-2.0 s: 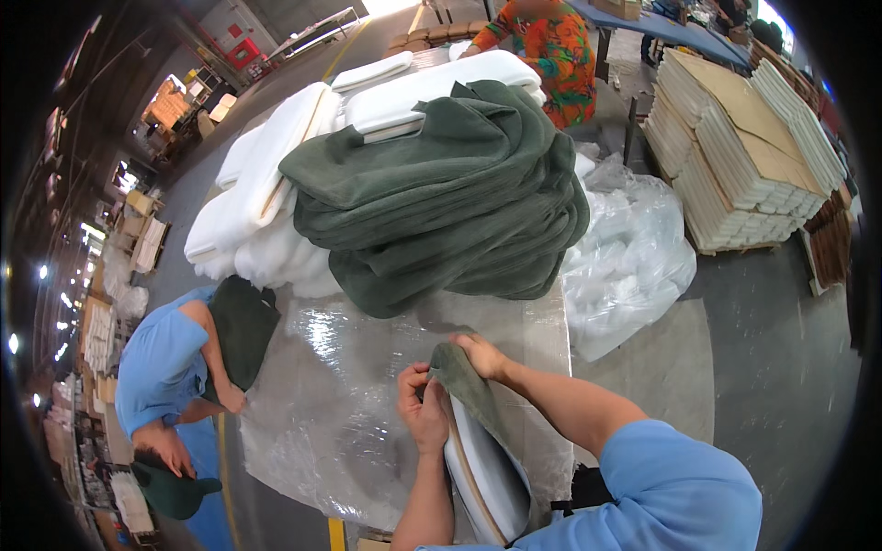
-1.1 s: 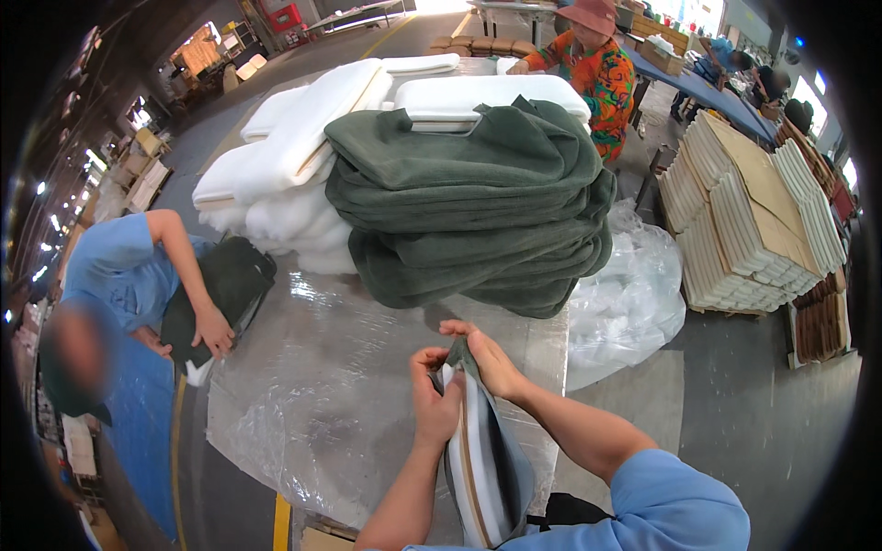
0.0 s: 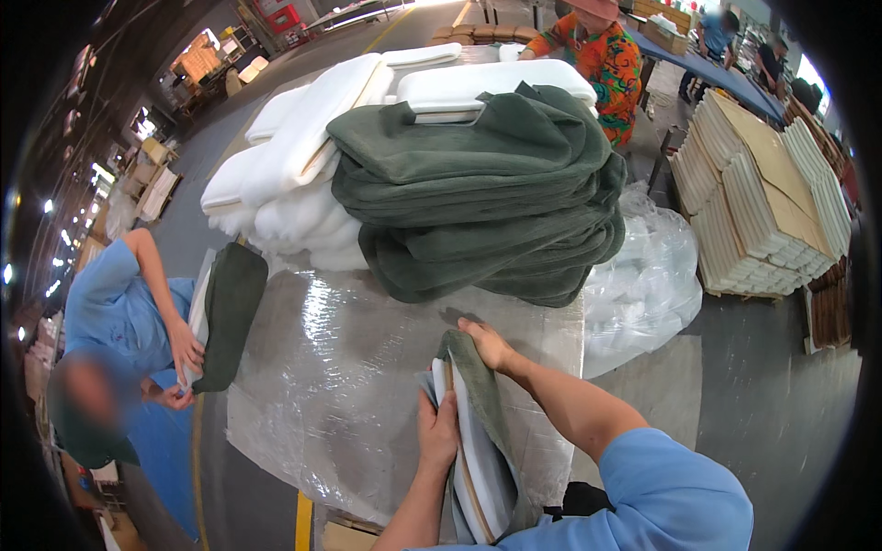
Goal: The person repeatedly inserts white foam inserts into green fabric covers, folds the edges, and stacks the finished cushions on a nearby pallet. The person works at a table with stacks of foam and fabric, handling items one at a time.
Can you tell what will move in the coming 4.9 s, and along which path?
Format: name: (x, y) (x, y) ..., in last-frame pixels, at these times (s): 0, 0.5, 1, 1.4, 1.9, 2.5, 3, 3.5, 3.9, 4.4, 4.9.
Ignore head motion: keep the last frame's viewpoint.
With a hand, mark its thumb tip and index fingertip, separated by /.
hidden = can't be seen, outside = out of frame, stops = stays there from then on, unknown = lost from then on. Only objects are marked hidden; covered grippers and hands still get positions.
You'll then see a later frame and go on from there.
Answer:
green fabric cushion with foam insert: (482, 441) (437, 459) (423, 516) (459, 494) (464, 468) (463, 453) (477, 457) (479, 453) (485, 449) (489, 456) (486, 458)
left hand: (453, 396)/(433, 373) (428, 486)/(404, 465) (371, 527)/(348, 515) (415, 507)/(382, 495) (353, 492)/(344, 479) (406, 520)/(396, 513) (430, 533)/(414, 527) (432, 531)/(415, 527) (442, 534)/(423, 527) (460, 540)/(435, 525) (445, 523)/(423, 510)
right hand: (461, 317)/(452, 339) (458, 400)/(432, 422) (504, 495)/(495, 495) (561, 431)/(540, 432) (576, 361)/(543, 393) (528, 377)/(524, 337) (541, 357)/(531, 342) (538, 356)/(527, 352) (532, 340)/(530, 331) (516, 344)/(509, 339) (537, 363)/(536, 357)

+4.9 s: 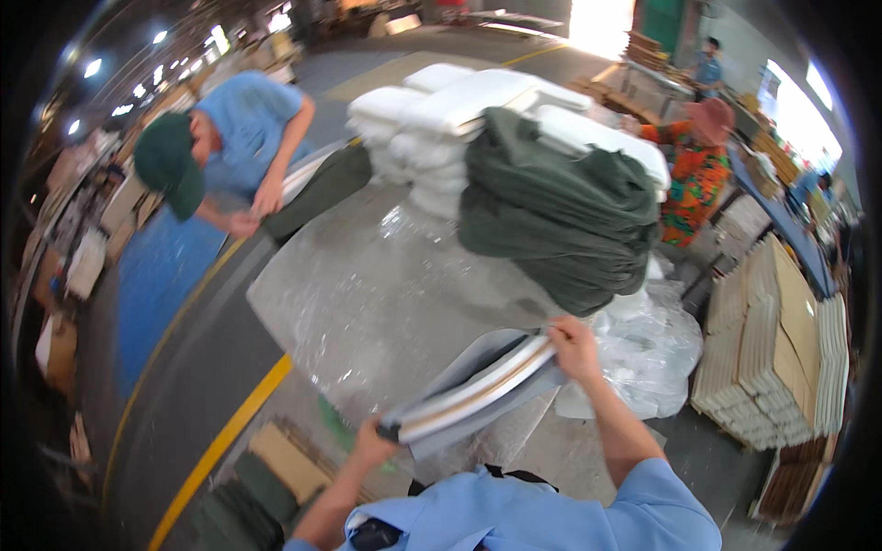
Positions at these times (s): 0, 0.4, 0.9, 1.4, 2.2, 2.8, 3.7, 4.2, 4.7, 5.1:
green fabric cushion with foam insert: (474, 390) (493, 387) (479, 411) (469, 406) (498, 351) (503, 357) (498, 413) (483, 433) (350, 506) outside
left hand: (405, 438)/(392, 419) (407, 408)/(397, 366) (360, 396)/(382, 396) (358, 406)/(377, 409) (442, 368)/(438, 367) (445, 340)/(470, 336) (510, 444)/(515, 445) (454, 416)/(486, 408) (322, 535)/(338, 521) outside
right hand: (548, 331)/(549, 328) (622, 341)/(599, 344) (588, 366)/(574, 366) (558, 386)/(545, 391) (542, 384)/(553, 359) (547, 413)/(559, 379) (569, 375)/(532, 365) (475, 380)/(460, 385) (380, 547)/(367, 522) outside

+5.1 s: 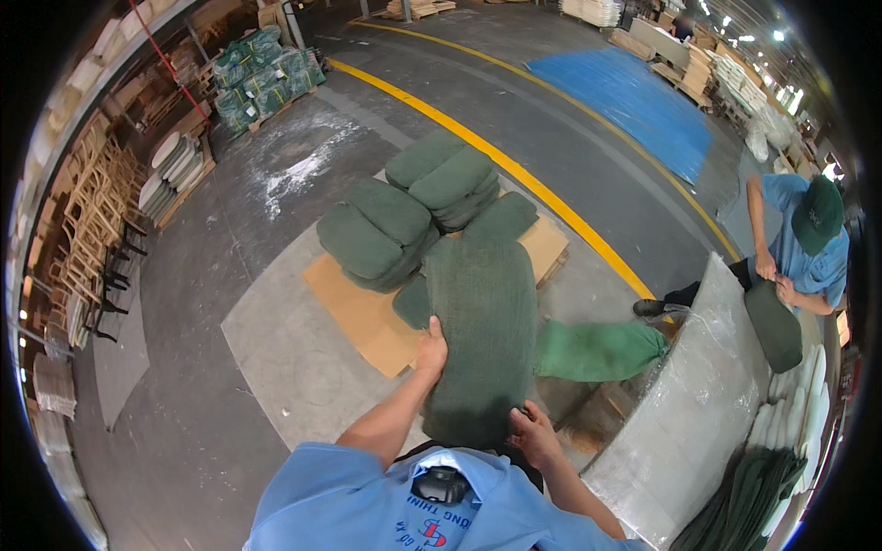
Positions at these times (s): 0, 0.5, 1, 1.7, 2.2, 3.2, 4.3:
green fabric cushion with foam insert: (480, 337) (437, 393) (446, 322) (431, 319) (431, 319) (434, 312) (432, 311)
left hand: (437, 312)/(439, 327) (457, 346)/(443, 352) (417, 354)/(415, 355) (368, 415)/(369, 417) (405, 332)/(398, 340) (410, 311)/(405, 317) (407, 391)/(394, 396)
right hand: (516, 409)/(523, 390) (508, 378)/(506, 359) (494, 326)/(492, 323) (453, 392)/(461, 394) (507, 307)/(521, 312) (503, 303)/(514, 311) (507, 350)/(532, 356)

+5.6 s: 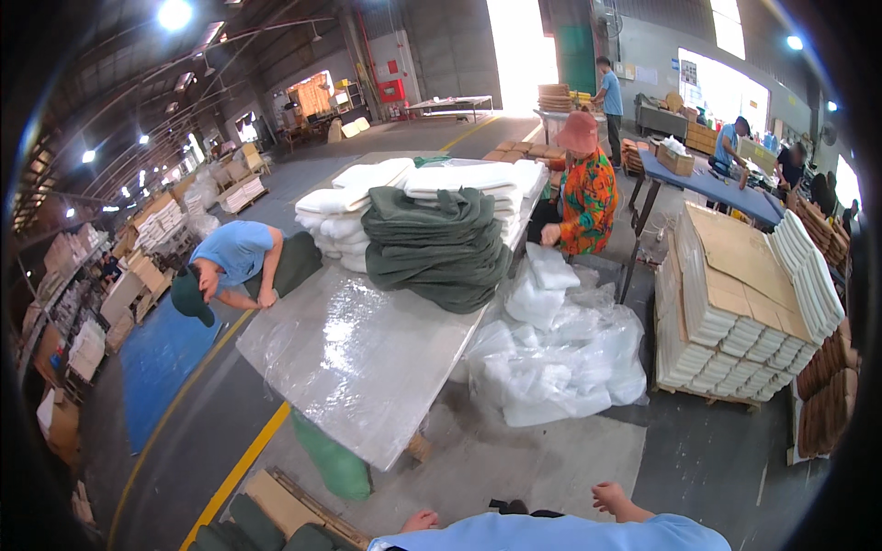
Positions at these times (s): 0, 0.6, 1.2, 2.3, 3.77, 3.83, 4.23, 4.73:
green fabric cover: (431, 214) (431, 214) (431, 211) (361, 282) (414, 328) stops
white foam insert: (462, 176) (462, 176) (462, 176) (462, 176) (469, 195) (471, 200) (467, 188) (448, 188)
left hand: (444, 511)/(441, 507) (424, 433)/(426, 437) (372, 409)/(377, 416) (343, 351)/(341, 347) (381, 380)/(387, 382) (381, 381)/(389, 384) (389, 386)/(399, 392) (356, 376)/(359, 378)
right hand: (589, 490)/(591, 490) (512, 384)/(508, 388) (453, 195)/(459, 188) (322, 205)/(321, 204) (514, 181)/(524, 189) (514, 184)/(525, 192) (497, 162)/(502, 171) (489, 158)/(493, 153)

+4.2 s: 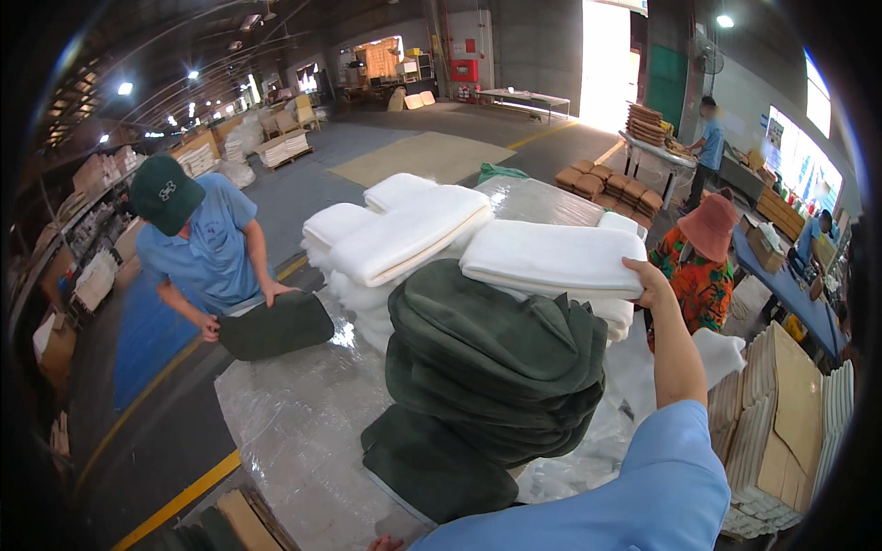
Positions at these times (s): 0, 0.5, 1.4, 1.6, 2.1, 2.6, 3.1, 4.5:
white foam insert: (554, 256) (537, 284) (384, 550) outside outside (385, 549) outside outside
left hand: (383, 532)/(394, 529) (343, 528)/(347, 518) outside outside outside (284, 549)/(298, 549) (266, 543)/(281, 544) outside
right hand: (620, 253)/(617, 261) (651, 313)/(648, 284) (454, 531)/(456, 528) (475, 527)/(476, 525) (456, 517)/(465, 516) (432, 490)/(437, 495) (460, 534)/(454, 535) (379, 432)/(372, 425)

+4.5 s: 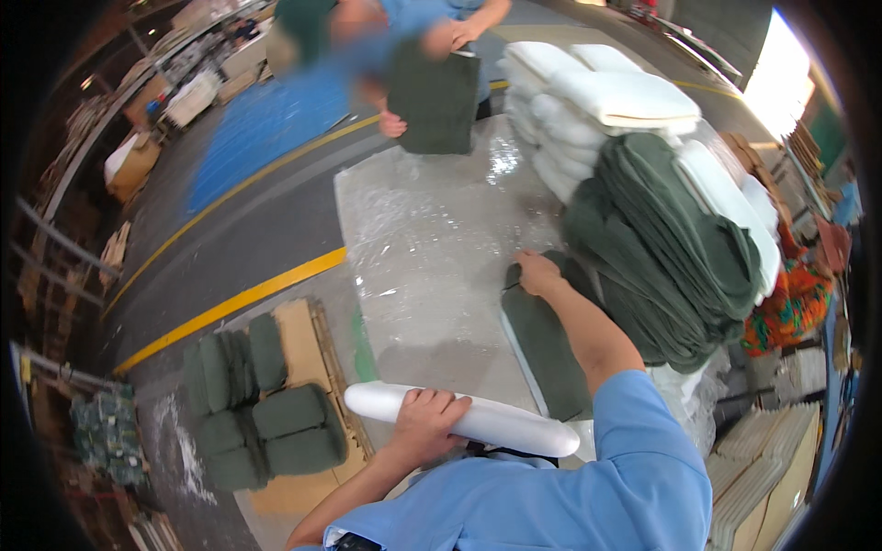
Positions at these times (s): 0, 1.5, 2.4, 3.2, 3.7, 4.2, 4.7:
green fabric cover: (549, 337) (466, 312) (475, 307) (471, 283) (451, 289) (454, 297) (470, 321)
left hand: (459, 436)/(466, 404) (461, 420)/(469, 404) (469, 391)/(472, 369) (388, 297)/(379, 277) (396, 317)/(401, 310) (398, 348)/(419, 324) (427, 328)/(443, 301)
right hand: (525, 272)/(516, 263) (539, 313)/(536, 301) (465, 270)/(466, 255) (516, 263)/(524, 263) (508, 277)/(515, 279) (506, 290)/(510, 289) (511, 301)/(513, 291)

